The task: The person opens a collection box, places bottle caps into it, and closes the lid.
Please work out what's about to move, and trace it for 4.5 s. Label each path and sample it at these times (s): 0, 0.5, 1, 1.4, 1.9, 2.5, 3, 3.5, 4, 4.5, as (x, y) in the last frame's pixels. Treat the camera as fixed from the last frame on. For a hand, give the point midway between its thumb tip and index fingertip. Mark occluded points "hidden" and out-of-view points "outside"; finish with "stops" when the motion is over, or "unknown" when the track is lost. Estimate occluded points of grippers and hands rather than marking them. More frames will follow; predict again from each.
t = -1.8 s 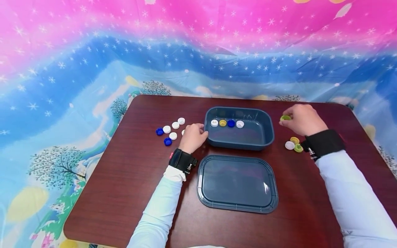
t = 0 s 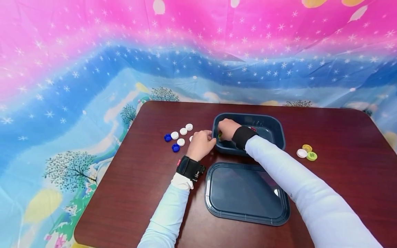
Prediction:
right hand: (219, 139) (219, 139) (220, 135) (235, 123) (290, 117) (315, 141) (317, 154) stops

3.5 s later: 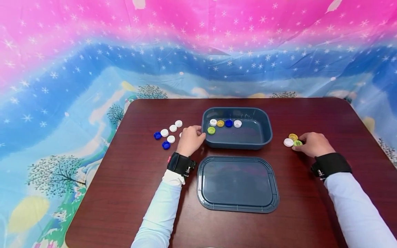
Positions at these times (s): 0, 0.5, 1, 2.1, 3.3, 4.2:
green bottle cap: (298, 144) (297, 143) (300, 144) (271, 111) (219, 130) (217, 130)
right hand: (298, 144) (297, 144) (299, 144) (269, 112) (218, 132) (216, 132)

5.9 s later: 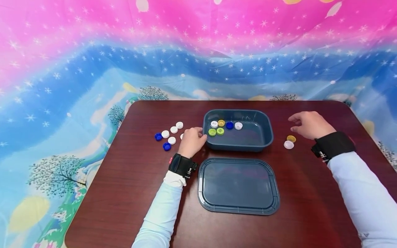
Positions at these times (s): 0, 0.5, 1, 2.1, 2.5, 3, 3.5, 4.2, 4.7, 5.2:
yellow bottle cap: (291, 138) (291, 138) (292, 139) (298, 123) (272, 112) (242, 117) (229, 128) (227, 131) stops
right hand: (292, 125) (293, 137) (289, 141) (293, 125) (268, 115) (240, 120) (229, 132) (227, 134) (225, 133) (226, 130)

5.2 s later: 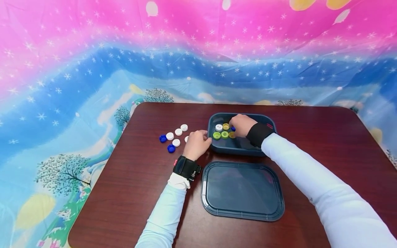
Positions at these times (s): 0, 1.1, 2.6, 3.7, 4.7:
white bottle cap: (294, 150) (294, 150) (293, 150) (288, 128) (242, 130)
right hand: (231, 133) (285, 127) (290, 150) (285, 126) (242, 132)

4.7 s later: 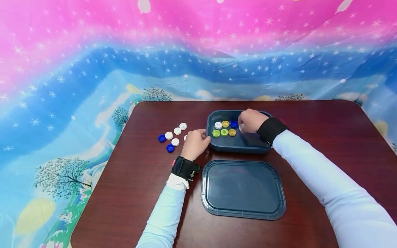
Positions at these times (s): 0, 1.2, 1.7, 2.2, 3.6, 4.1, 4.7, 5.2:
left hand: (209, 134) (208, 133) (209, 134) (209, 134) (209, 134) (209, 134) (167, 123) (164, 133)
right hand: (242, 130) (236, 135) (238, 136) (252, 117) (275, 126) stops

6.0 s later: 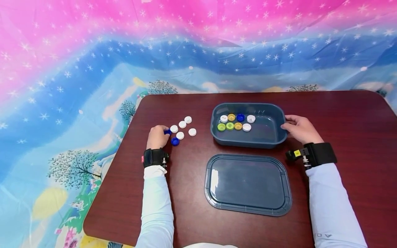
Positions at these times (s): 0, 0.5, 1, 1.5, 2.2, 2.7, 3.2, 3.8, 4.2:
blue bottle cap: (167, 132) (164, 130) (188, 118) (263, 112) hidden hidden hidden (272, 124) (272, 124)
left hand: (168, 131) (166, 129) (190, 117) (264, 115) (276, 124) (278, 124) (278, 123) (262, 102) (208, 99)

